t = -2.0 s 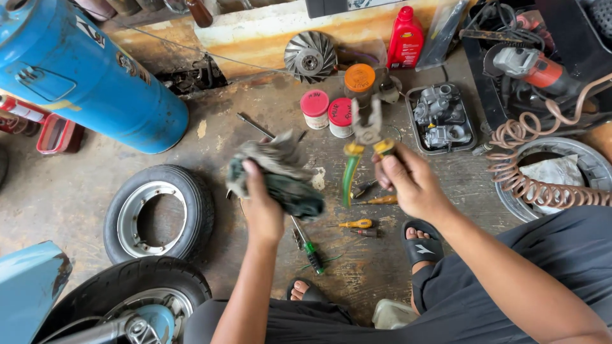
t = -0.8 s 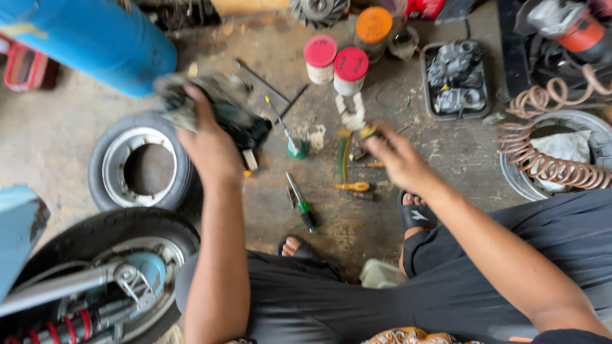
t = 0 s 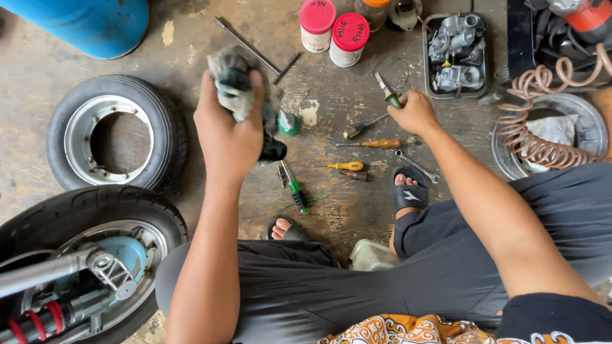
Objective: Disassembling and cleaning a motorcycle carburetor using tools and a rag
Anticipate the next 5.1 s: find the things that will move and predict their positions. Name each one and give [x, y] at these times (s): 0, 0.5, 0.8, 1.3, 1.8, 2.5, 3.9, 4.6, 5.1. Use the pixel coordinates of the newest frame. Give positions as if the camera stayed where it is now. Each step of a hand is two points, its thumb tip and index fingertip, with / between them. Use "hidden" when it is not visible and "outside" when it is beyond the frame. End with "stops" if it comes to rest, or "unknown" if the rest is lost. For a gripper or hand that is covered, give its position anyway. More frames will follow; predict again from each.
dirty grey-green rag: [244, 96] [255, 98] [266, 101] [152, 77] [99, 141] [102, 123] hidden hidden hidden
green and yellow pliers: [390, 94] [420, 129] [419, 133] [442, 135] stops
claw hammer with black and yellow handle: [250, 151] [250, 151] [250, 151] [250, 151] [250, 151] [132, 80] hidden hidden hidden
flat metal file: [302, 147] [302, 147] [302, 147] [302, 147] [302, 147] [145, 77] hidden outside outside
left hand: [261, 74]/[246, 75] [272, 85]/[255, 90] [284, 87]/[264, 91] [173, 68]/[139, 56] [110, 159]/[72, 123] [120, 122]/[85, 103] unknown
right hand: [390, 112]/[400, 106] [421, 143]/[430, 139] [421, 144]/[426, 141] [315, 124]/[316, 125] [216, 145]/[221, 129] [223, 135]/[223, 132] unknown

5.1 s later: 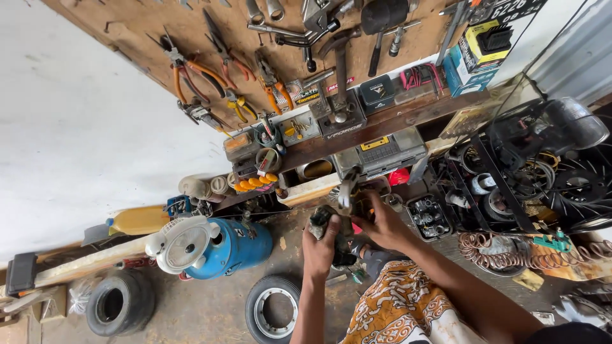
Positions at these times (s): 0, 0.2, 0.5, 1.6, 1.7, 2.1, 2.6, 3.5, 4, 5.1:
dirty grey-green rag: [327, 227] [327, 215] [327, 211] [320, 221] [319, 219] [339, 220] [329, 222] [300, 200] [289, 194] [307, 230]
claw hammer with black and yellow handle: [350, 194] [344, 193] [345, 189] [352, 197] [355, 197] [360, 201] [346, 203] [308, 180] [297, 170] [317, 208]
left hand: [342, 218]/[336, 224] [346, 206]/[332, 198] [341, 202]/[333, 200] [324, 205]/[324, 198] [315, 203]/[322, 205] [353, 217]/[344, 205] [340, 211]/[335, 214] [309, 193]/[296, 185] [298, 184]/[287, 179] [313, 220]/[307, 222]
right hand: [352, 221]/[358, 198] [349, 215]/[353, 191] [348, 213]/[351, 189] [355, 221]/[363, 196] [358, 221]/[367, 197] [364, 226]/[370, 203] [353, 227]/[354, 206] [338, 170]/[333, 159] [315, 99]/[324, 97] [332, 229]/[328, 219]

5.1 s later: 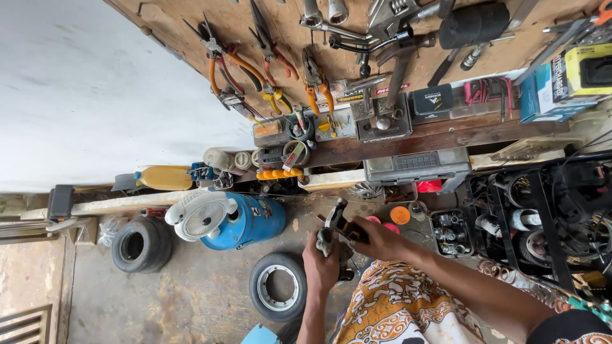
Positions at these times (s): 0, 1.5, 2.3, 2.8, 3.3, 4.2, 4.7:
dirty grey-green rag: [328, 245] outside outside outside outside outside outside
claw hammer with black and yellow handle: [342, 223] outside outside outside outside outside outside
left hand: [336, 237]/[329, 236] outside outside outside outside outside outside
right hand: [354, 246]/[351, 234] outside outside outside outside outside outside

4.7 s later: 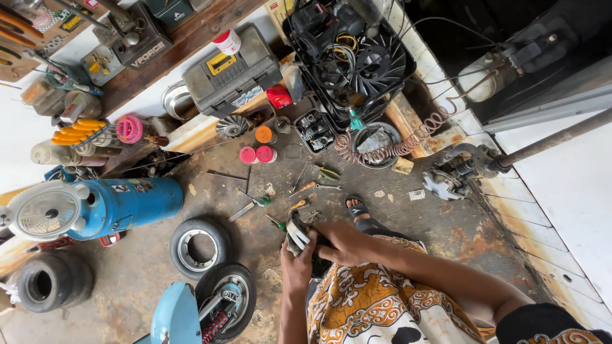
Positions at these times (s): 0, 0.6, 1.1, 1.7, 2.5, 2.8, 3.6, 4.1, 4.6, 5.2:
dirty grey-green rag: [304, 246] [291, 245] [289, 234] [322, 184] [326, 191] [328, 191] [327, 186] [323, 175] [324, 177] [326, 170]
claw hammer with black and yellow handle: [302, 232] [289, 236] [293, 227] [400, 146] [378, 124] [378, 130] [376, 115] [373, 111] [376, 100] [375, 97]
left hand: [313, 236]/[313, 235] [304, 236]/[300, 228] [305, 236]/[306, 218] [333, 176]/[328, 179] [321, 185]/[320, 194] [327, 184]/[327, 194] [328, 178]/[327, 185] [318, 164]/[320, 169] [310, 164]/[317, 163] [314, 159]/[322, 159]
right hand: [322, 250]/[314, 239] [309, 257]/[306, 246] [308, 254]/[304, 239] [386, 153]/[396, 139] [379, 123]/[385, 130] [385, 132]/[385, 133] [373, 132]/[389, 115] [396, 137]/[403, 116] [401, 109]/[406, 97] [392, 106]/[394, 95]

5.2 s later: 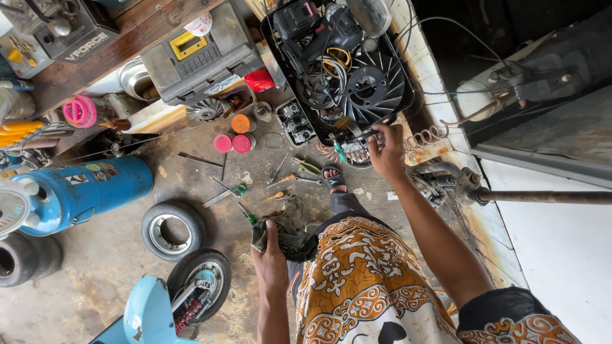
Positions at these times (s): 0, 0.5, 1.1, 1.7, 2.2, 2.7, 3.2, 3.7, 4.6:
left hand: [270, 224]/[282, 216] [265, 225]/[277, 217] [266, 224]/[277, 214] [266, 224]/[277, 215] [273, 218]/[283, 210] [281, 218]/[292, 210] [276, 222]/[285, 216] [274, 226]/[284, 218] [265, 233]/[278, 225]
right hand: [372, 138]/[374, 127] [371, 139]/[374, 126] [372, 139]/[374, 126] [375, 108]/[392, 92] [363, 120]/[371, 92] [365, 122]/[371, 89] [376, 115]/[377, 85] [380, 112]/[385, 92] [332, 120]/[332, 124]

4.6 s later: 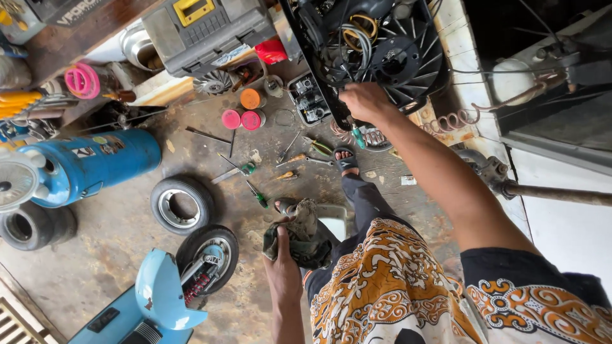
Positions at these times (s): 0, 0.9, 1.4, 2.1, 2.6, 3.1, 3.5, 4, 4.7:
dirty grey-green rag: [296, 239] [285, 234] [289, 249] [291, 252] [284, 251] [273, 250] [228, 292] [204, 297] [298, 186]
left hand: [280, 231]/[293, 221] [270, 221]/[283, 205] [272, 245]/[285, 220] [271, 251]/[286, 223] [267, 249]/[283, 222] [260, 240]/[272, 237] [207, 292]/[215, 271] [183, 300]/[192, 280] [280, 166]/[290, 163]
right hand: [353, 99]/[353, 104] [347, 137]/[353, 133] [369, 196]/[381, 188] [366, 210]/[378, 204] [375, 225]/[389, 215] [323, 185]/[320, 176] [310, 195]/[316, 194] [186, 205]/[194, 201] [320, 199]/[306, 179]

